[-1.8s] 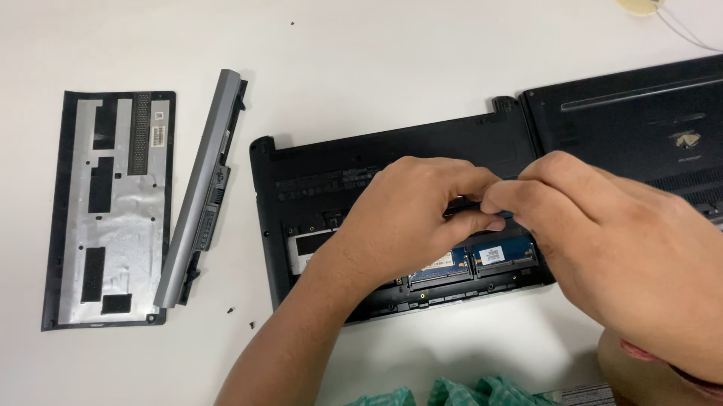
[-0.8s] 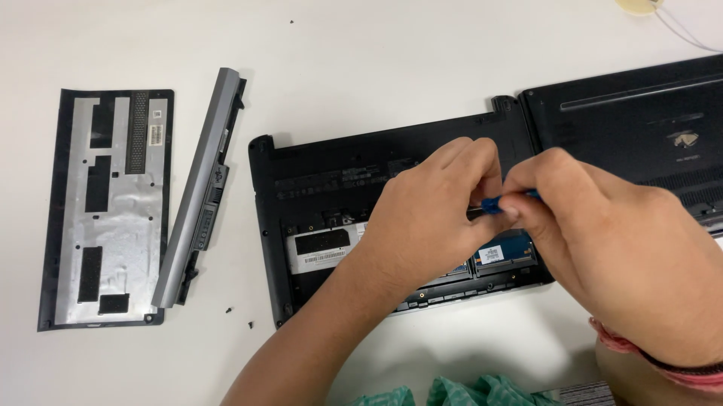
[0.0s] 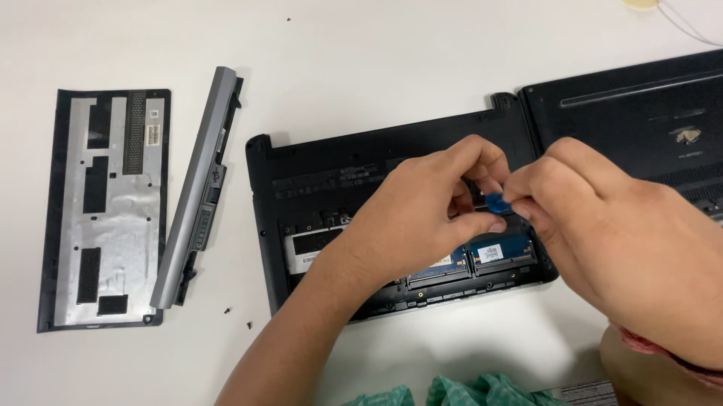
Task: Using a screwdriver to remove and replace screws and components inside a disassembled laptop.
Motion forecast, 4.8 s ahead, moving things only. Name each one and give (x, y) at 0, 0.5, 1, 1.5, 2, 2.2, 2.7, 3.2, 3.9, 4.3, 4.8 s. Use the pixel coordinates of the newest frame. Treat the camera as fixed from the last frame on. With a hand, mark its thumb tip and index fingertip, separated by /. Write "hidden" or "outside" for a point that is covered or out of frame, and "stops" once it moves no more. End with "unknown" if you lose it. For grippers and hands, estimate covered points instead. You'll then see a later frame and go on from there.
blue-handled screwdriver: (497, 203) (498, 203) (500, 204) (489, 200) (490, 203) (515, 186) (490, 204) (516, 140) (440, 169) (392, 144) (376, 144)
left hand: (507, 233)/(497, 187) (499, 208)/(491, 196) (511, 227)/(492, 200) (497, 226)/(494, 201) (513, 228)/(480, 194) (497, 217)/(499, 198) (513, 245)/(474, 199) (412, 231)/(411, 209) (409, 224)/(403, 207) (410, 212)/(398, 206) (405, 214)/(395, 212)
right hand: (517, 213)/(527, 192) (517, 216)/(531, 162) (506, 237)/(511, 169) (530, 220)/(524, 191) (520, 220)/(518, 187) (532, 222)/(504, 179) (514, 217)/(525, 175) (546, 113)/(553, 98) (450, 161)/(432, 134) (372, 121)/(360, 105) (346, 121)/(327, 117)

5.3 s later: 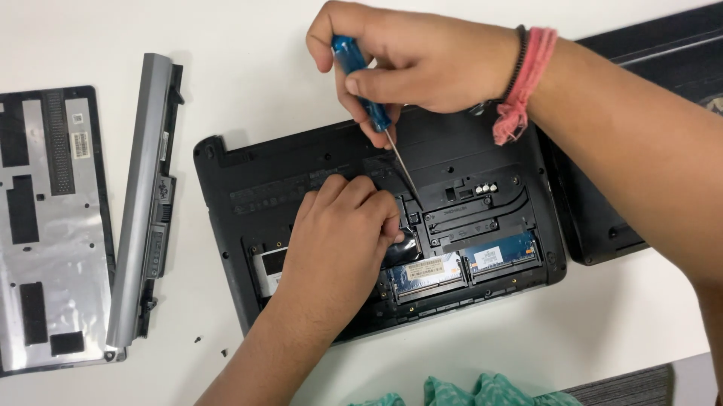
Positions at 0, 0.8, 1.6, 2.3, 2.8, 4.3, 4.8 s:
blue-handled screwdriver: (382, 122) (525, 252) (511, 288) (452, 114) hidden (338, 145) (420, 166)
left hand: (393, 229)/(385, 232) (390, 226)/(386, 228) (381, 232)/(388, 236) (393, 233)/(393, 223) (385, 238)/(388, 220) (397, 263)/(408, 231) (422, 270)/(411, 233)
right hand: (350, 78)/(328, 70) (536, 264)/(540, 261) (513, 331)/(561, 348) (455, 68)/(460, 48) (412, 253)/(397, 250) (285, 122)/(258, 119) (397, 182)/(408, 188)

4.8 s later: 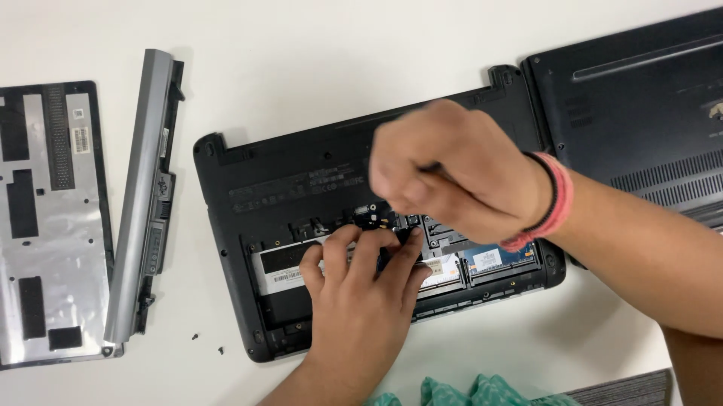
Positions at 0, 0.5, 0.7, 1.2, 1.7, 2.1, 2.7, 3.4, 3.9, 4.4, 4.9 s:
blue-handled screwdriver: (427, 171) (381, 143) (372, 135) (373, 122) (385, 119) (616, 109) (636, 150) (597, 158) (566, 210) (627, 266) (627, 269)
left hand: (428, 273)/(416, 235) (424, 265)/(414, 239) (424, 269)/(418, 234) (411, 255)/(416, 224) (430, 226)/(417, 224) (417, 215)/(411, 219) (411, 248)/(409, 235) (436, 220)/(431, 215) (423, 214)/(413, 226) (432, 213)/(411, 225) (413, 239)/(407, 239)
right hand: (403, 187)/(414, 194) (329, 108)/(317, 107) (328, 83)/(306, 76) (339, 77)/(314, 65) (358, 81)/(332, 69) (672, 37)/(666, 54) (676, 106)/(702, 68) (611, 118)/(616, 77) (521, 207)/(496, 179) (491, 262)/(451, 235) (491, 268)/(459, 242)

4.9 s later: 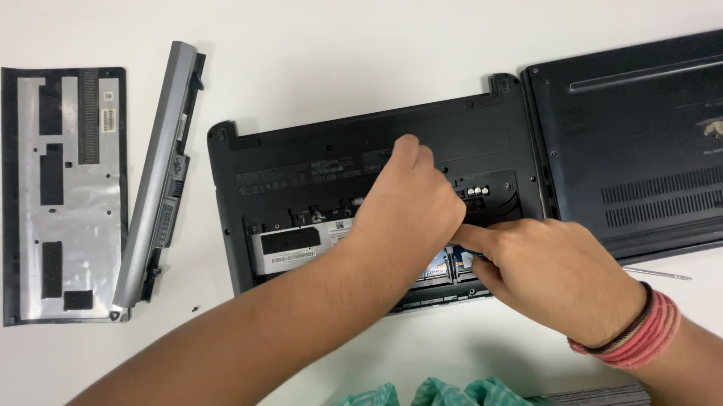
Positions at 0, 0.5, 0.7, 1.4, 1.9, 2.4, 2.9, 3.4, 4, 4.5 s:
blue-handled screwdriver: (610, 266) (618, 273) (631, 265) (494, 243) (567, 186) (529, 182) (506, 185) (487, 199) (491, 199) (484, 179)
left hand: (408, 230)/(401, 229) (415, 205)/(403, 197) (415, 240)/(419, 216) (427, 245)/(416, 202) (415, 252)/(416, 203) (423, 253)/(420, 206) stops
right hand: (481, 263)/(452, 238) (477, 255)/(437, 221) (478, 255)/(439, 224) (477, 253)/(443, 226) (542, 206)/(509, 157) (596, 159)/(600, 131) (536, 178)/(549, 157) (516, 188)/(525, 167) (501, 201)/(490, 188) (509, 177)/(501, 149)

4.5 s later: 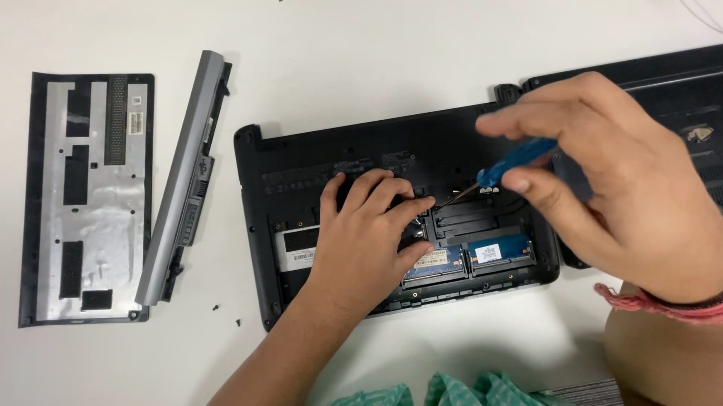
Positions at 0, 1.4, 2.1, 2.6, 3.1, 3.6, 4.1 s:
blue-handled screwdriver: (490, 176) (484, 215) (515, 212) (469, 218) (477, 211) (497, 214) (517, 217)
left hand: (429, 253)/(425, 208) (426, 253)/(425, 206) (431, 252)/(434, 209) (470, 236)/(471, 210) (445, 198)/(434, 126) (470, 236)/(470, 61) (542, 232)/(522, 119)
right hand: (512, 174)/(505, 149) (543, 251)/(485, 234) (527, 226)/(508, 257) (490, 228)/(444, 228) (501, 192)/(447, 197) (569, 206)/(516, 28) (577, 117)/(631, 5)

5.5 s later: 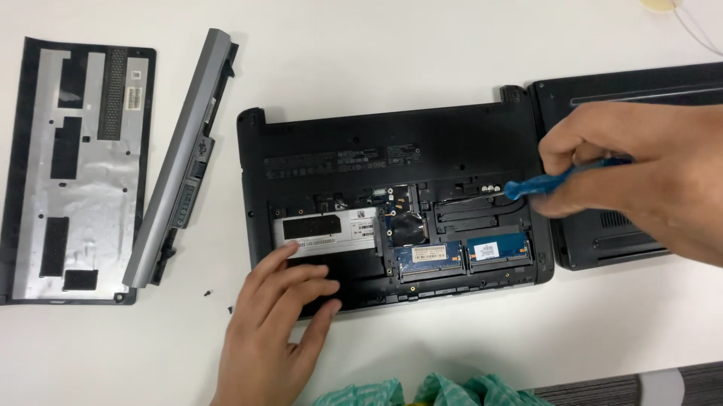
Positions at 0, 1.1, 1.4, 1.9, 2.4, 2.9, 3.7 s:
blue-handled screwdriver: (517, 189) (558, 144) (545, 171) (548, 185) (550, 181) (549, 168) (405, 126)
left hand: (338, 312)/(334, 292) (330, 329)/(306, 290) (332, 327)/(309, 293) (332, 329)/(309, 293) (333, 333)/(310, 296) stops
right hand: (588, 195)/(550, 187) (578, 182)/(553, 155) (597, 167)/(546, 172) (572, 196)/(542, 195) (572, 183)/(528, 191) (578, 165)/(527, 175) (412, 128)/(431, 133)

